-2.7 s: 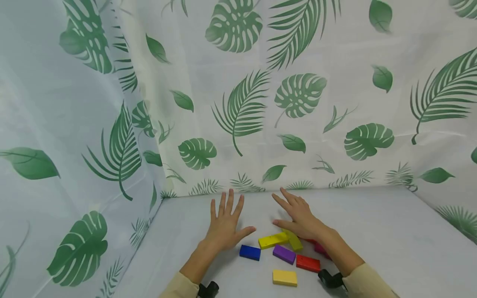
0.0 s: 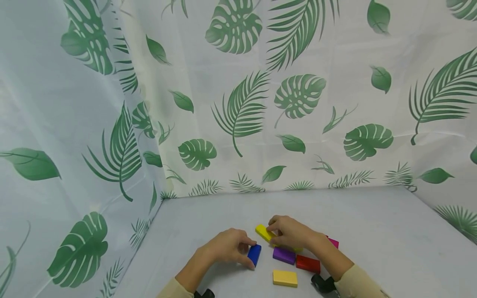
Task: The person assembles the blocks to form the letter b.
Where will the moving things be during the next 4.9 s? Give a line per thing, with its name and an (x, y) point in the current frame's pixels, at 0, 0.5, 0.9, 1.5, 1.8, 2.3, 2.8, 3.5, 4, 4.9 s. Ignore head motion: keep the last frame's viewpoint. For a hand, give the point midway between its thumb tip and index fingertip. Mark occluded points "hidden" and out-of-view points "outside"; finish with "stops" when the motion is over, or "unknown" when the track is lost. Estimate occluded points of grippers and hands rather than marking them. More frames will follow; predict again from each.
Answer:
blue block: (254, 255) (257, 253) (257, 256) (255, 256) (256, 262) (257, 265) (257, 267) (258, 270) (259, 272) (255, 274)
long yellow block: (265, 233) (266, 237) (266, 236) (265, 234) (264, 234) (263, 236) (261, 238) (258, 243) (257, 245) (253, 246)
left hand: (264, 255) (267, 252) (268, 256) (265, 257) (266, 262) (265, 266) (265, 268) (265, 271) (269, 273) (264, 274)
right hand: (274, 236) (272, 241) (272, 239) (272, 236) (271, 235) (269, 236) (268, 237) (265, 241) (264, 243) (263, 245)

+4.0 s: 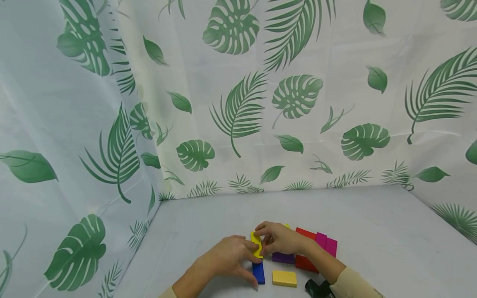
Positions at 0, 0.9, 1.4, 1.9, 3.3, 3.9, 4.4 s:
long yellow block: (288, 226) (288, 226) (288, 226) (288, 226) (288, 226) (288, 226) (288, 238)
right hand: (263, 243) (262, 245) (261, 246) (260, 246) (282, 230) (286, 234) (293, 240)

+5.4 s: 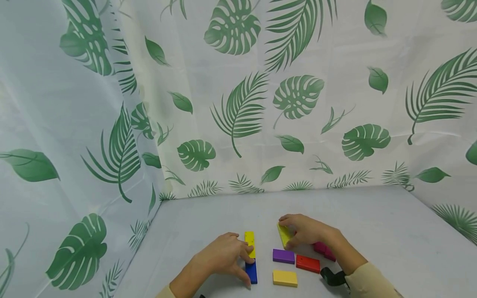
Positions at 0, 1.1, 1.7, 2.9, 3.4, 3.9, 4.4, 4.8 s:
long yellow block: (285, 236) (275, 229) (265, 223) (254, 219) (251, 219) stops
right hand: (289, 236) (280, 229) (270, 223) (260, 218) (258, 218) (255, 220) stops

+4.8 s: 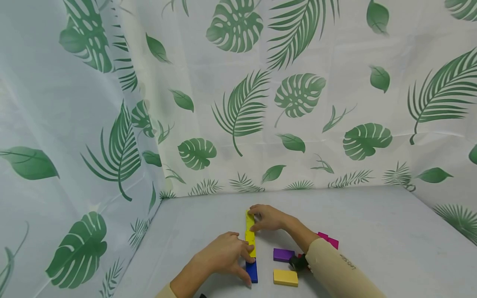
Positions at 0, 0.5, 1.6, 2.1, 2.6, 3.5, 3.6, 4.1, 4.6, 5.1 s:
right hand: (256, 221) (256, 220) (256, 221) (261, 216) (269, 219) (280, 240) (280, 241) (285, 251) (285, 256) (284, 251)

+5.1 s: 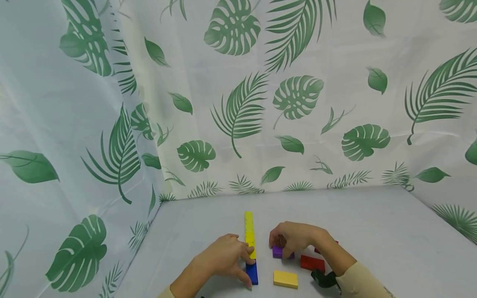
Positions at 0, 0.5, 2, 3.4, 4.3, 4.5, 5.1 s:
purple block: (282, 252) (274, 237) (265, 203) (252, 199) (248, 201) stops
right hand: (284, 252) (276, 235) (269, 199) (257, 194) (254, 196) stops

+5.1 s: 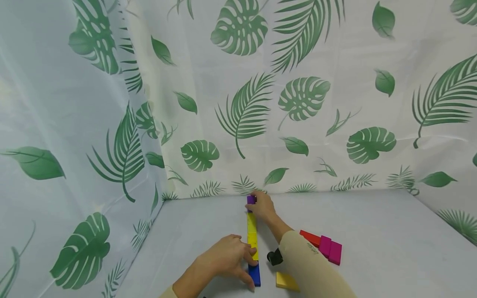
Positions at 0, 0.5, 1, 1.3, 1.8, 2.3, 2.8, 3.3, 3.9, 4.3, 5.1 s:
right hand: (257, 199) (257, 201) (258, 203) (257, 203) (257, 204) (258, 204) (259, 205) (259, 205) (259, 205) (258, 202) (271, 205)

